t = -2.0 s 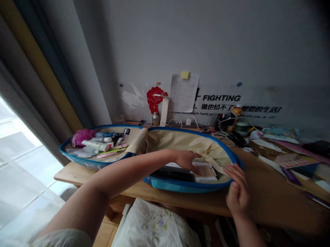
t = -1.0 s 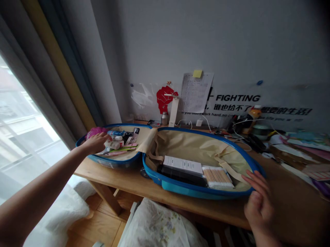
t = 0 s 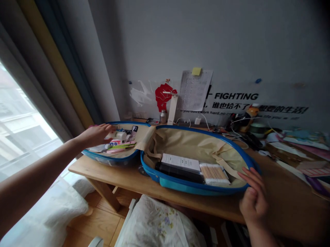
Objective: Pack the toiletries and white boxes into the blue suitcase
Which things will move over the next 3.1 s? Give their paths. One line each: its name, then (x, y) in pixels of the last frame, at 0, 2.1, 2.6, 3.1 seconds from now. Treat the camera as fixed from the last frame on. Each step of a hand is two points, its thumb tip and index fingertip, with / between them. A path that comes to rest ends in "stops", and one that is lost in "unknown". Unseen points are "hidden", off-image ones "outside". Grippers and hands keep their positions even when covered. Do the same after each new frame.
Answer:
small white bottle: (109, 136) (174, 151) stops
left hand: (112, 138)/(115, 132) (116, 131)/(123, 127) (106, 139)/(108, 133) (106, 138)/(110, 133)

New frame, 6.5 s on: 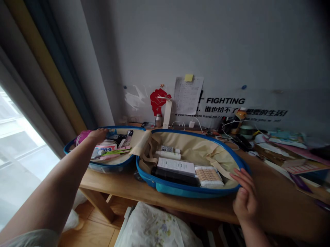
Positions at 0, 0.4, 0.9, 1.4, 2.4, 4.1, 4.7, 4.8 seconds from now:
blue toiletry bottle: hidden (158, 126) (199, 154) (198, 159) (193, 158) stops
toothpaste tube: (105, 150) (105, 150) (105, 150) (105, 150) hidden (103, 146) (153, 118) (179, 124)
left hand: (110, 135)/(109, 133) (153, 134)/(151, 124) (194, 157)/(191, 150) (192, 162)/(193, 155) (135, 130)/(137, 130) (106, 140)/(107, 139) (154, 111)/(155, 109) (180, 119)/(183, 118)

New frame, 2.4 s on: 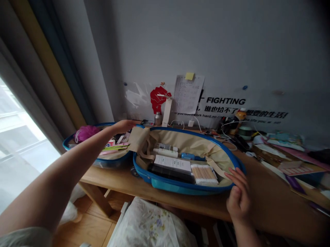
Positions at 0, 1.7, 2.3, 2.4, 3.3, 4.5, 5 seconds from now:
toothpaste tube: hidden (102, 141) (151, 115) (177, 122) (201, 149) (190, 150) (190, 150)
left hand: (134, 126)/(136, 127) (105, 135)/(106, 135) (153, 108)/(153, 106) (179, 117)/(181, 116) (198, 150)/(203, 148) (126, 129)/(130, 130) (104, 142)/(107, 138)

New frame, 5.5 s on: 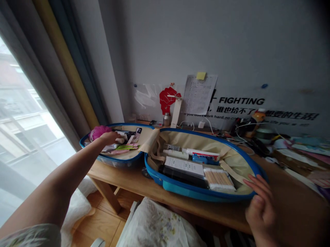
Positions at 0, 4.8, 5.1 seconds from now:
flat beige toiletry item: (120, 140) (175, 154) (175, 154)

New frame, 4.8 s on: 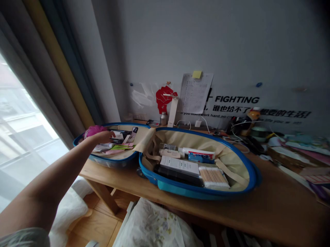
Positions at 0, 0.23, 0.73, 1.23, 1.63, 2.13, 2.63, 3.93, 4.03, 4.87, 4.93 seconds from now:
green and pink packet: (117, 150) (117, 150) (117, 150) (120, 147) (180, 154) (179, 164) (176, 165) stops
green and pink packet: (123, 147) (123, 147) hidden hidden hidden hidden hidden (125, 147) (126, 145) (177, 160) (178, 160)
left hand: (114, 142)/(115, 139) (114, 147)/(118, 143) (124, 148)/(121, 147) (128, 135)/(124, 136) (169, 155)/(170, 154) (171, 165)/(174, 162) (170, 156)/(174, 152) (121, 151)/(120, 149) (122, 150)/(119, 149) (174, 158)/(176, 156) (174, 159)/(176, 157)

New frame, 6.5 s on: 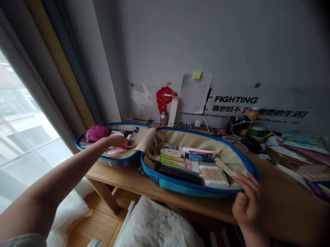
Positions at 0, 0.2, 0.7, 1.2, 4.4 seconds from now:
slim lime green packet: (130, 146) (131, 146) (163, 135) (182, 160) (178, 159)
slim beige stick: (127, 139) (127, 139) (127, 139) (127, 139) (147, 125)
left hand: (124, 148)/(126, 147) (125, 149)/(125, 147) (155, 139)/(155, 136) (173, 161)/(173, 156) (151, 124)/(148, 131)

